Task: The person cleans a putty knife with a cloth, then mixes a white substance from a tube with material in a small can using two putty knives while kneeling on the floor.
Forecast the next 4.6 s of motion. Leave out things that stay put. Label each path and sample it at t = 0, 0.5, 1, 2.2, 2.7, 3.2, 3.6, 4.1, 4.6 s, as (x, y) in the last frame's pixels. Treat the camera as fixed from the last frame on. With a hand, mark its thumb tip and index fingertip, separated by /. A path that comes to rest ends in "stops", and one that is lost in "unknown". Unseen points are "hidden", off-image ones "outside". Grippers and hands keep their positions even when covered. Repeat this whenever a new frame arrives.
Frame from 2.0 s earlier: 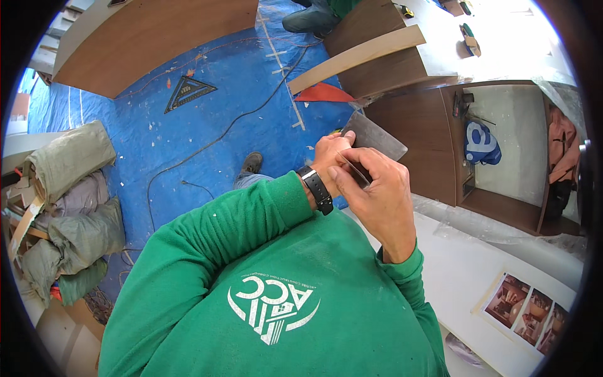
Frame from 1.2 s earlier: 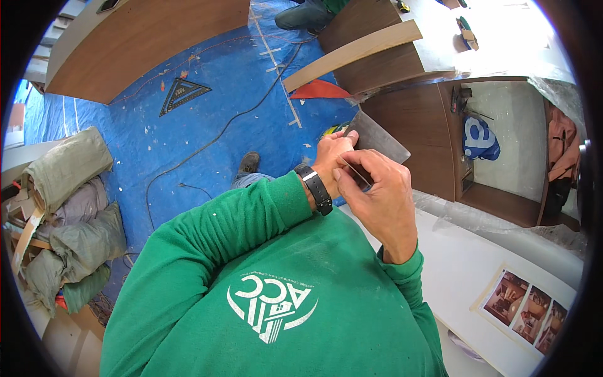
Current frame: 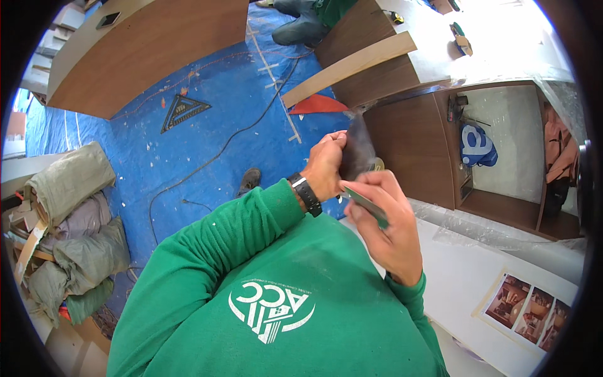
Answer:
wide metal scraper blade: (358, 151) (337, 157) (378, 188) (428, 247) (432, 258) (424, 250) (404, 233) (346, 193) (338, 226)
small gray putty knife: (367, 205) (337, 195) (426, 206) (421, 260) (423, 255) (426, 240) (428, 229) (361, 220) hidden
left hand: (343, 130)/(349, 133) (342, 151)/(363, 155) (393, 174)/(386, 181) (438, 239)/(435, 222) (442, 253)/(440, 236) (432, 243)/(431, 228) (421, 222)/(415, 214) (355, 171)/(350, 184) (351, 217)/(335, 222)
right hand: (358, 207)/(353, 183) (343, 204)/(339, 181) (416, 206)/(429, 195) (432, 246)/(427, 242) (435, 244)/(429, 244) (436, 240)/(431, 235) (424, 226)/(427, 226) (363, 224)/(356, 224) (348, 239)/(344, 240)

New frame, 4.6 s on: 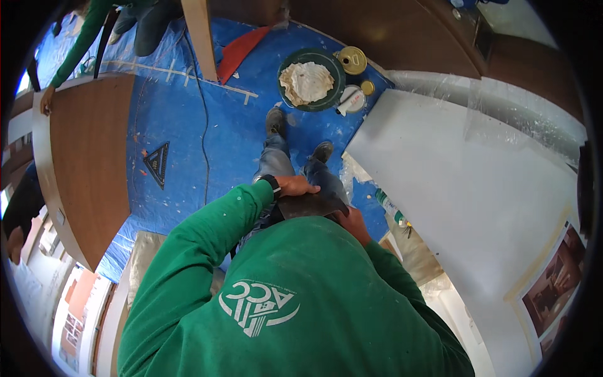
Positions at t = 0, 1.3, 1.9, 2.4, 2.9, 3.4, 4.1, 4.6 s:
wide metal scraper blade: (312, 205) (336, 93) (291, 64) (282, 61) (286, 64) (280, 65) (288, 71) (276, 66)
white tube with red lettering: (350, 102) (350, 102) (350, 102) (350, 101) (335, 93) (330, 88) stops
left hand: (321, 188)/(311, 198) (314, 84)/(323, 83) (276, 66)/(285, 62) (266, 65)/(275, 63) (275, 62)/(281, 62) (268, 63)/(275, 62) (274, 67)/(281, 66) (259, 68)/(268, 65)
right hand: (333, 211)/(333, 208) (357, 120)/(360, 117) (369, 99)/(370, 99) (349, 91)/(358, 91) (333, 82)/(342, 78) (366, 92)/(370, 89) (363, 86)/(367, 88) (381, 86)/(383, 84)

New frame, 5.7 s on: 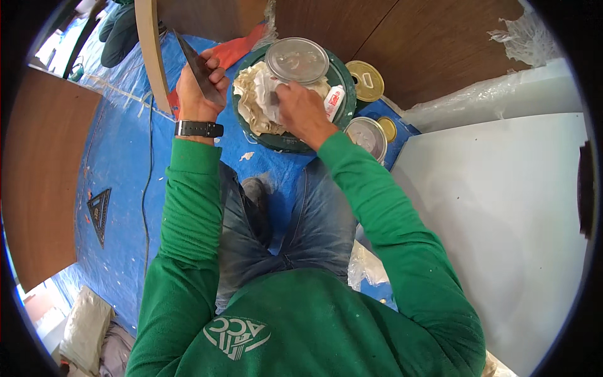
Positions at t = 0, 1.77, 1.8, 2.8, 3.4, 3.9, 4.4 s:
wide metal scraper blade: (198, 69) (191, 82) (176, 71) hidden (133, 258) hidden hidden
small gray putty knife: (274, 97) (369, 15) (387, 13) (567, 135) (517, 126) (500, 48) (478, 152)
white cloth rag: (271, 97) (307, 20) (317, 9) (547, 119) (498, 118) (503, 14) hidden
left hand: (193, 53)/(210, 52) (245, 7)/(268, 52) outside/(264, 37) unknown
right hand: (282, 104)/(282, 95) (313, 26)/(330, 1) (335, 12)/outside (563, 109)/(542, 117) (520, 113)/(494, 126) unknown

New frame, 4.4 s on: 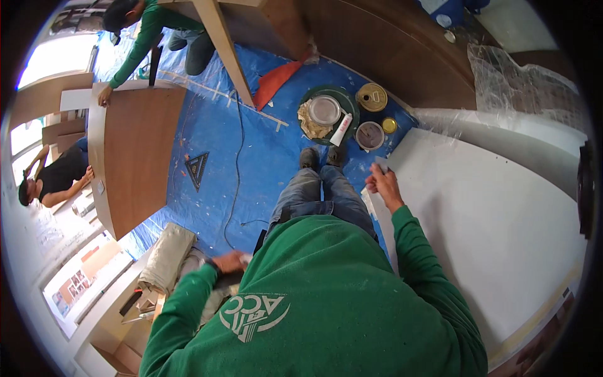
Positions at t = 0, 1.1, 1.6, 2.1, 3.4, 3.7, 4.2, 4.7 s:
wide metal scraper blade: hidden hidden hidden hidden hidden (222, 228) (312, 178) (353, 144)
small gray putty knife: (381, 166) (387, 164) (390, 164) (390, 164) (387, 182) (368, 202) (355, 182) (371, 152)
left hand: (249, 262)/(254, 258) (284, 277)/(288, 275) (288, 254)/(291, 255) (287, 242)/(290, 244) (247, 256)/(249, 261) (210, 187)/(223, 206) (297, 142)/(310, 155) (336, 116)/(355, 125)
right hand: (373, 165)/(370, 171) (379, 165)/(379, 176) (381, 167)/(381, 176) (383, 167)/(382, 175) (378, 182)/(376, 189) (361, 205)/(362, 209) (351, 180)/(351, 178) (362, 152)/(364, 145)

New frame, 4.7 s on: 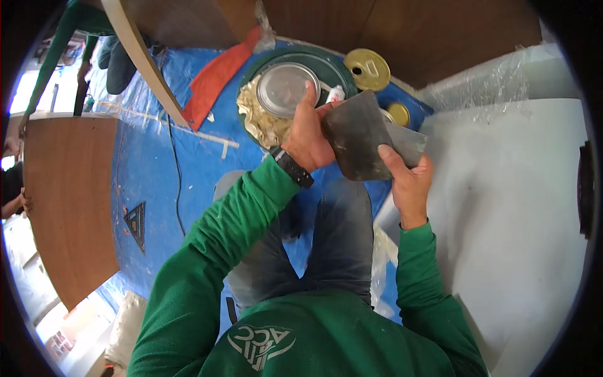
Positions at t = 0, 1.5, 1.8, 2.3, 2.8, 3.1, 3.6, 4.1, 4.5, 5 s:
wide metal scraper blade: (359, 137) (316, 117) (305, 103) (293, 108) (293, 112) (306, 106) (332, 114) (343, 113) (311, 175) (365, 182)
small gray putty knife: (406, 145) (312, 168) (387, 142) (386, 123) (373, 126) (391, 122) (411, 141) (405, 128) (415, 119) (399, 121)
left hand: (309, 83)/(354, 99) (287, 103)/(308, 111) (273, 82)/(288, 76) (267, 87)/(272, 78) (266, 91)/(271, 81) (283, 84)/(289, 76) (313, 92)/(321, 87) (328, 89)/(336, 86) (334, 112)/(356, 124) (363, 127)/(372, 128)
right hand: (385, 149)/(387, 134) (285, 191)/(300, 144) (367, 152)/(375, 138) (388, 126)/(392, 120) (378, 121)/(382, 120) (393, 126)/(397, 125) (405, 137)/(408, 133) (406, 143)/(404, 130) (412, 137)/(421, 121) (384, 142)/(397, 129)

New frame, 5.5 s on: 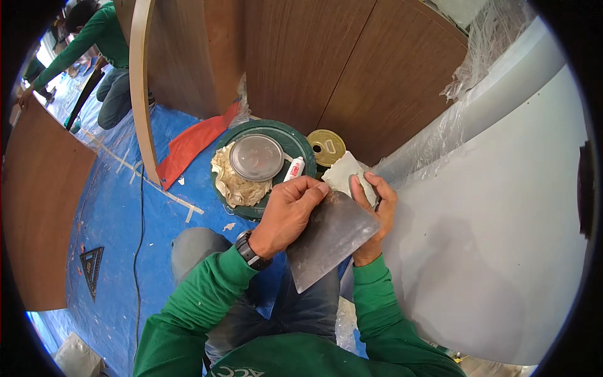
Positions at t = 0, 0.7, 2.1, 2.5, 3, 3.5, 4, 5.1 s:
wide metal scraper blade: (330, 236) (157, 148) (296, 166) (303, 175) (301, 168) (294, 167) (303, 172) (296, 163)
small gray putty knife: (350, 177) (366, 173) (343, 183) (338, 180) (350, 190) (333, 193) (341, 211) (337, 191)
left hand: (323, 185)/(329, 194) (161, 144)/(172, 141) (290, 156)/(294, 148) (296, 158)/(300, 154) (291, 154)/(298, 149) (290, 157)/(292, 148) (300, 160)/(304, 155) (300, 164)/(305, 150)
right hand: (344, 199)/(355, 179) (367, 185)/(364, 185) (347, 196)/(338, 170) (354, 191)/(348, 169) (347, 201)/(350, 180) (342, 195)/(337, 171) (344, 191)/(333, 183) (346, 190)/(340, 187)

